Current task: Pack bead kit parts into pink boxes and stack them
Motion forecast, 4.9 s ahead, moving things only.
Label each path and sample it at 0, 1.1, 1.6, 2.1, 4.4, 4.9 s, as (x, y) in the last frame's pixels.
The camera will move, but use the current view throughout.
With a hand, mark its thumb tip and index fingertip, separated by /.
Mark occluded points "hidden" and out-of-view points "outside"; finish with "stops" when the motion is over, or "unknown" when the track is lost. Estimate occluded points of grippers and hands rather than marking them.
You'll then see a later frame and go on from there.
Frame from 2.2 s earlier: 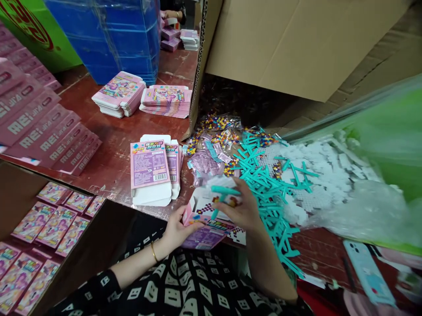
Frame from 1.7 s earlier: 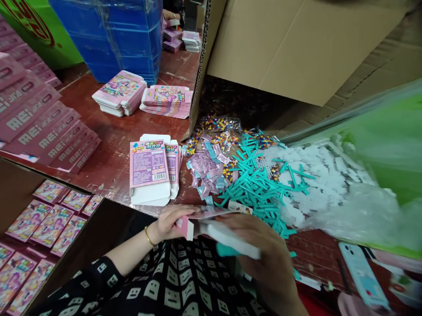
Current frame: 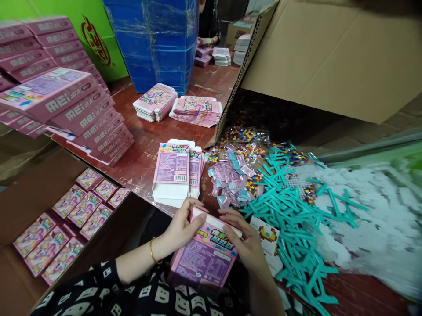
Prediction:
pink bead kit box: (206, 250) outside (29, 76) (29, 76) hidden hidden
bunch of bead kit parts: hidden hidden hidden hidden (285, 219) (365, 206)
left hand: (206, 211)/(204, 210) outside unknown

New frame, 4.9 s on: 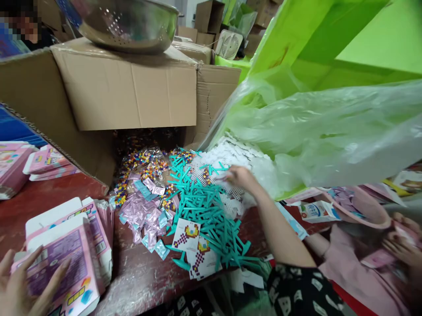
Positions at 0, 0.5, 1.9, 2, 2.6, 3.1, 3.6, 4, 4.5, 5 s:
bunch of bead kit parts: (221, 176) hidden (127, 257) (124, 256) (114, 276) (120, 257) (143, 229) (137, 242) (76, 232) (52, 214)
right hand: (223, 179)/(223, 181) (232, 158)/(235, 155) (178, 188)/(176, 180) (181, 189)/(176, 178) (104, 279)/(119, 269) (110, 251)/(111, 244) (142, 215)/(150, 202) (137, 223)/(145, 209) (55, 237)/(74, 214) (36, 217)/(56, 199)

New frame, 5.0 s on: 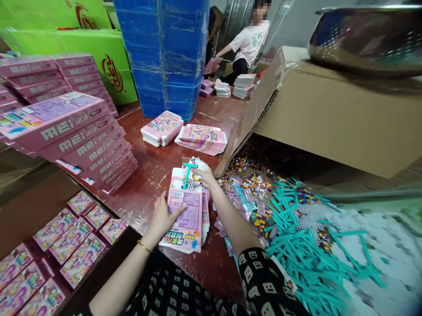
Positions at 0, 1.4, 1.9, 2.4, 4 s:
pink bead kit box: hidden (220, 256) (231, 290) (230, 285) (239, 289)
bunch of bead kit parts: (193, 174) (227, 261) (235, 304) (230, 294) (246, 301)
right hand: (190, 171)/(195, 164) (250, 267)/(250, 261) outside outside outside

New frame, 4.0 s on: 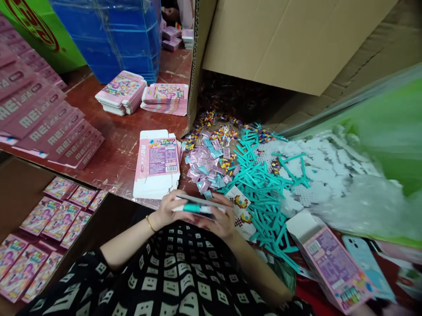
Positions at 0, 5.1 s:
pink bead kit box: (200, 209) (83, 153)
left hand: (188, 232)/(185, 208) (140, 192)/(142, 181)
right hand: (203, 234)/(215, 210) (234, 212)/(244, 192)

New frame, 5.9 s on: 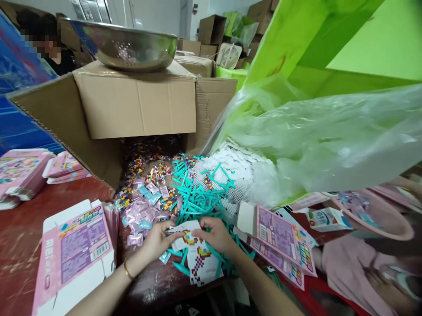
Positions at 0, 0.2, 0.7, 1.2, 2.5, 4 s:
bunch of bead kit parts: (186, 234) (174, 228) (166, 230) (160, 224) (147, 243) (344, 307)
left hand: (183, 232)/(177, 237) (171, 225)/(169, 230) (156, 224)/(160, 212) (154, 191)/(158, 197) (148, 245)/(147, 230) (289, 234)/(286, 238)
right hand: (191, 224)/(200, 229) (194, 175)/(198, 176) (212, 161)/(220, 160) (164, 221)/(168, 223) (194, 178)/(196, 177) (354, 296)/(361, 291)

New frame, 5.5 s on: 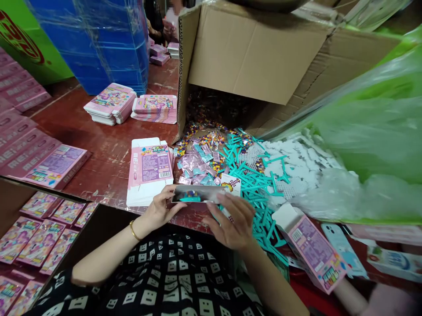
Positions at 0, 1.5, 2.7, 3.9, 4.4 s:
pink bead kit box: (199, 196) (193, 195) (175, 234) (59, 158) hidden
left hand: (181, 207)/(173, 196) (182, 196)/(190, 189) (188, 218)/(178, 201) (129, 184)/(125, 165) (154, 197)/(154, 181)
right hand: (198, 216)/(197, 201) (207, 200)/(196, 189) (195, 219)/(191, 209) (193, 205)/(190, 203) unknown

